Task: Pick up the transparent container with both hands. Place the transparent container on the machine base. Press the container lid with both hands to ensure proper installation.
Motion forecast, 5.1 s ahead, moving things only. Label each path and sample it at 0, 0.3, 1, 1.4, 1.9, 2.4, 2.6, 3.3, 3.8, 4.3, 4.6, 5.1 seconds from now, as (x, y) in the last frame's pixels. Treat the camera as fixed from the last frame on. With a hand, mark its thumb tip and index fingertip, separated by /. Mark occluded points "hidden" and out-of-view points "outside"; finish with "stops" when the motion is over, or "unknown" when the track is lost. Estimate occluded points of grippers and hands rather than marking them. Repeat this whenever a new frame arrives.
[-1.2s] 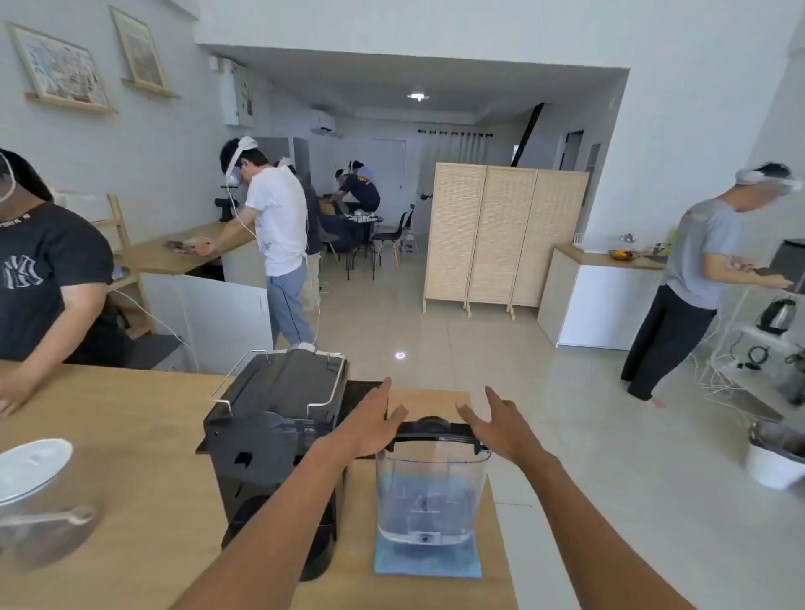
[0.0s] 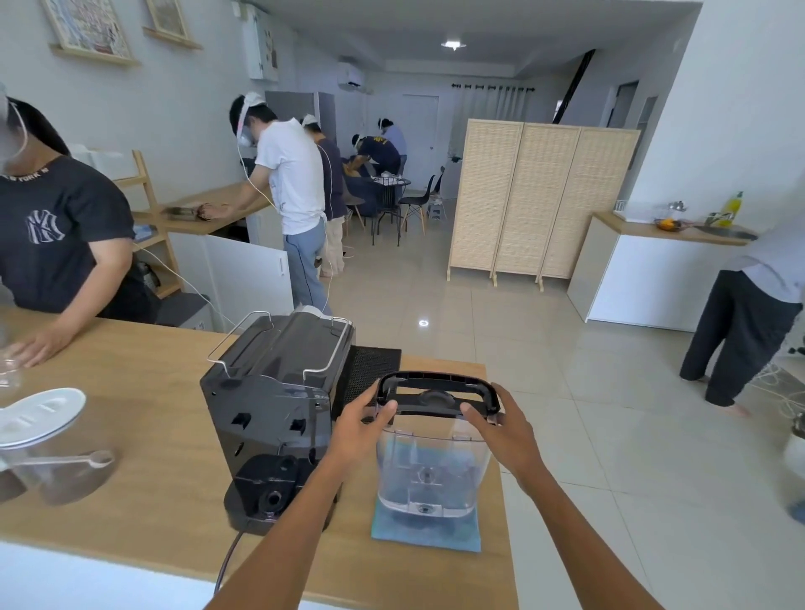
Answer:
transparent water tank with black lid: (431, 453) (432, 452) (433, 455) (434, 455) (434, 458) (434, 458) (434, 457) (433, 457) (413, 446) (300, 450) (233, 436) (205, 430)
left hand: (402, 399)/(380, 378) (396, 400)/(374, 381) (397, 404)/(396, 387) (395, 366)/(392, 368) (397, 390)/(386, 371) (425, 420)/(387, 375) (423, 417)/(377, 376) (423, 423)/(376, 386) (395, 413)/(338, 369) (288, 421)/(234, 370) (226, 410)/(190, 358) (202, 406)/(180, 356)
right hand: (463, 404)/(478, 386) (465, 407)/(489, 383) (475, 368)/(473, 390) (473, 372)/(477, 374) (470, 396)/(478, 373) (456, 424)/(484, 384) (458, 423)/(493, 385) (459, 427)/(502, 392) (446, 418)/(491, 373) (342, 419)/(402, 369) (277, 407)/(347, 363) (250, 405)/(319, 375)

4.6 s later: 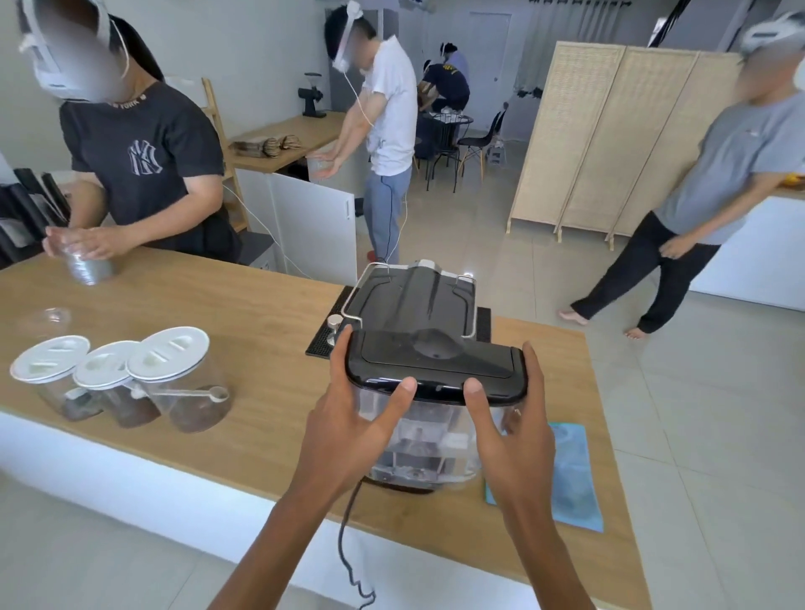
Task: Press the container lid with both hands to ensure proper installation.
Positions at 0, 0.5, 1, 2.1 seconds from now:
transparent water tank with black lid: (430, 415) (381, 400) (381, 394) (382, 409)
left hand: (416, 384)/(357, 319) (369, 372)/(328, 312) (370, 363)/(333, 311) (362, 382)/(329, 329)
right hand: (474, 387)/(527, 338) (418, 375)/(481, 346) (417, 367)/(477, 340) (424, 392)/(473, 357)

